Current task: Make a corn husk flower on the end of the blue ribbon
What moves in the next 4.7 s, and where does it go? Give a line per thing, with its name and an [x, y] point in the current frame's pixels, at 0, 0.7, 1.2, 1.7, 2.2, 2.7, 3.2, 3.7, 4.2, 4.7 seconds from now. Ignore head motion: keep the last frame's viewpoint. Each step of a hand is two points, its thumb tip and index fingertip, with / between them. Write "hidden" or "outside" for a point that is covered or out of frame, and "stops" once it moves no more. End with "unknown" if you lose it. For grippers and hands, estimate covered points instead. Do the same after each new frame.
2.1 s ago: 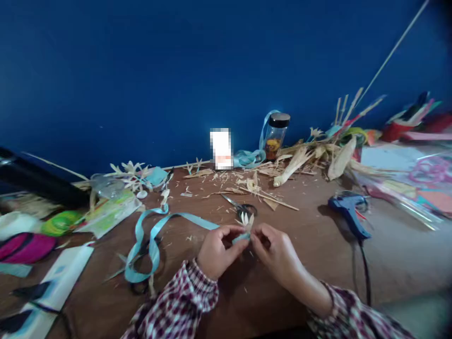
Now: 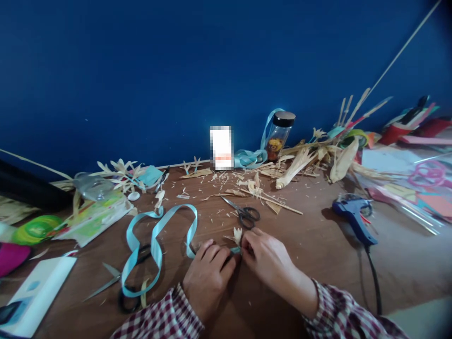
blue hot glue gun: [356, 216] [356, 216] [363, 207] [410, 196] [283, 255] [277, 257] [276, 259] [271, 257] [270, 258] [273, 261]
right hand: [248, 247]/[246, 249] [341, 235]/[341, 228] [369, 223]/[373, 213] [421, 222]/[394, 200] [295, 270]/[289, 264] [289, 271]/[284, 262] [290, 274]/[282, 262] [286, 272]/[279, 258] [285, 274]/[278, 263] [287, 276]/[281, 265]

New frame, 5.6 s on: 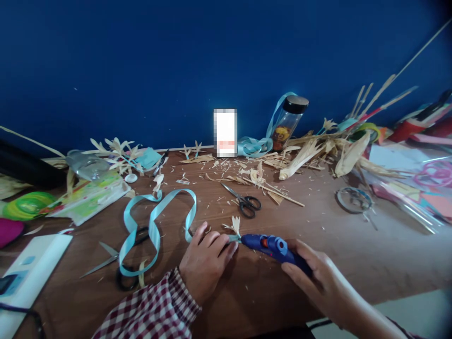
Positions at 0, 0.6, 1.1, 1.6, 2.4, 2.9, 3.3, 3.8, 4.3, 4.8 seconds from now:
corn husk flower: [235, 225] [236, 225] [236, 225] [236, 224] [230, 227] [231, 225] [234, 219] [231, 212] [235, 219] [235, 215]
blue hot glue gun: [273, 249] [312, 227] [362, 200] [358, 200] stops
left hand: [231, 248]/[237, 243] [227, 249]/[237, 243] [222, 250]/[239, 243] [226, 248]/[239, 243] [228, 250]/[236, 243] [228, 250]/[236, 244] [228, 242]/[223, 226] [230, 227]/[233, 226] [230, 234]/[234, 234] [233, 235]/[234, 238]
right hand: [287, 262]/[281, 253] [327, 243]/[320, 229] [366, 212]/[374, 207] [360, 210]/[372, 202] [232, 223]/[236, 229] [234, 222]/[237, 227] [237, 215]/[239, 222] [241, 209]/[235, 216] [240, 229]/[238, 225] [237, 225]/[234, 219]

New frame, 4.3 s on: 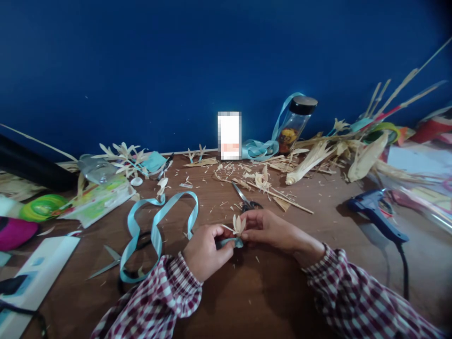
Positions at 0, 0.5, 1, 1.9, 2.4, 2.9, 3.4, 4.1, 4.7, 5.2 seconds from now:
corn husk flower: [238, 226] [238, 222] [236, 221] [235, 216] [234, 218] [231, 215] stops
left hand: [233, 242]/[237, 243] [236, 243]/[236, 246] [233, 239]/[238, 239] [234, 234]/[233, 232] [230, 231]/[231, 234] [234, 232]/[234, 234] [234, 234]/[234, 236] [230, 230]/[232, 232] [233, 235]/[235, 238] [232, 233]/[234, 235]
right hand: [242, 238]/[241, 233] [240, 234]/[237, 226] [237, 232]/[237, 222] [233, 226]/[237, 224] [233, 227]/[238, 223] [237, 226]/[230, 222] [235, 231]/[235, 229] [233, 228]/[234, 227] [235, 231]/[238, 234] [232, 226]/[236, 234]

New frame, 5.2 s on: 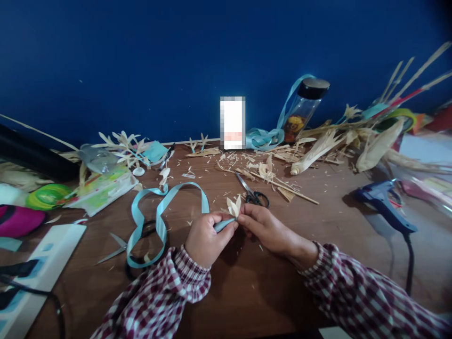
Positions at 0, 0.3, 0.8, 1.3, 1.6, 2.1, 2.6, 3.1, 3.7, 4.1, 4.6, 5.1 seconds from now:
light blue ribbon: [161, 208] [162, 208] [162, 207] [162, 208] [161, 208] [161, 208] [174, 214] [172, 214] [213, 208] [172, 217] [171, 217] [175, 211]
corn husk flower: [234, 207] [235, 204] [232, 206] [233, 208] [232, 208] [231, 204] [257, 183] [278, 196] [281, 200] [270, 193] [242, 206] [242, 206]
left hand: [236, 222]/[238, 224] [235, 222]/[238, 222] [234, 221]/[237, 224] [234, 222]/[236, 226] [230, 221]/[230, 227] [232, 218]/[231, 224] [173, 213]/[172, 213] [150, 227]/[155, 199] [224, 244]/[227, 227] [136, 214]/[120, 221] [246, 217]/[246, 221] [245, 220]/[241, 224]
right hand: [236, 215]/[239, 223] [237, 212]/[240, 219] [236, 216]/[238, 216] [235, 217]/[235, 220] [236, 218]/[235, 219] [237, 214]/[239, 221] [262, 192]/[261, 203] [284, 207]/[287, 218] [285, 213]/[284, 223] [274, 205]/[275, 216] [248, 217]/[249, 225] [249, 215]/[250, 222]

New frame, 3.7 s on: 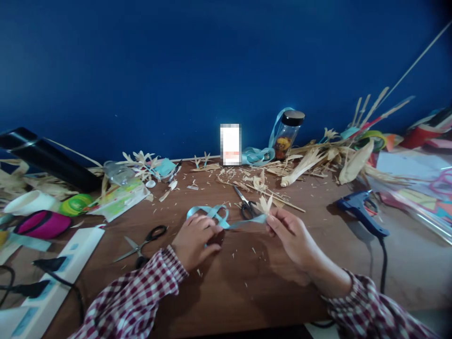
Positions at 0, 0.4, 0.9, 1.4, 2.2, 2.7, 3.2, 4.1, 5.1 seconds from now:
light blue ribbon: [212, 213] [180, 218] [178, 219] [182, 214] stops
corn husk flower: [266, 205] [256, 199] [236, 211] stops
left hand: [221, 245]/[224, 231] [151, 216]/[139, 221] [238, 219]/[239, 224] [238, 223]/[235, 227] [235, 222]/[233, 222] [235, 223]/[233, 223] [236, 223]/[235, 226] stops
right hand: [268, 216]/[269, 224] [259, 208]/[261, 218] [239, 219]/[241, 227] [241, 218]/[242, 225] [238, 219]/[237, 225] [238, 221]/[239, 225] [238, 222]/[239, 224] [241, 223]/[238, 223] [243, 225]/[241, 226]

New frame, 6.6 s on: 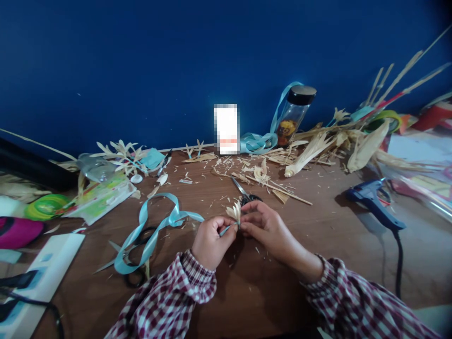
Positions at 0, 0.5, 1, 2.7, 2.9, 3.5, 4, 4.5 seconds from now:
light blue ribbon: [174, 217] [173, 216] [170, 217] [175, 199] [165, 208] [165, 215] [147, 269] [121, 265]
corn husk flower: [235, 213] [239, 210] [248, 200] [290, 210] [270, 230] [228, 272] [247, 224] [243, 225]
left hand: [237, 226]/[238, 230] [239, 228]/[237, 229] [193, 243]/[186, 247] [170, 225]/[178, 213] [250, 234]/[263, 217] [173, 263]/[174, 266] [141, 266]/[144, 240] [225, 237]/[224, 240]
right hand: [241, 225]/[244, 212] [243, 223]/[247, 211] [252, 214]/[259, 203] [291, 225]/[302, 213] [272, 246]/[283, 234] [242, 294]/[245, 282] [250, 240]/[257, 230] [250, 239]/[251, 228]

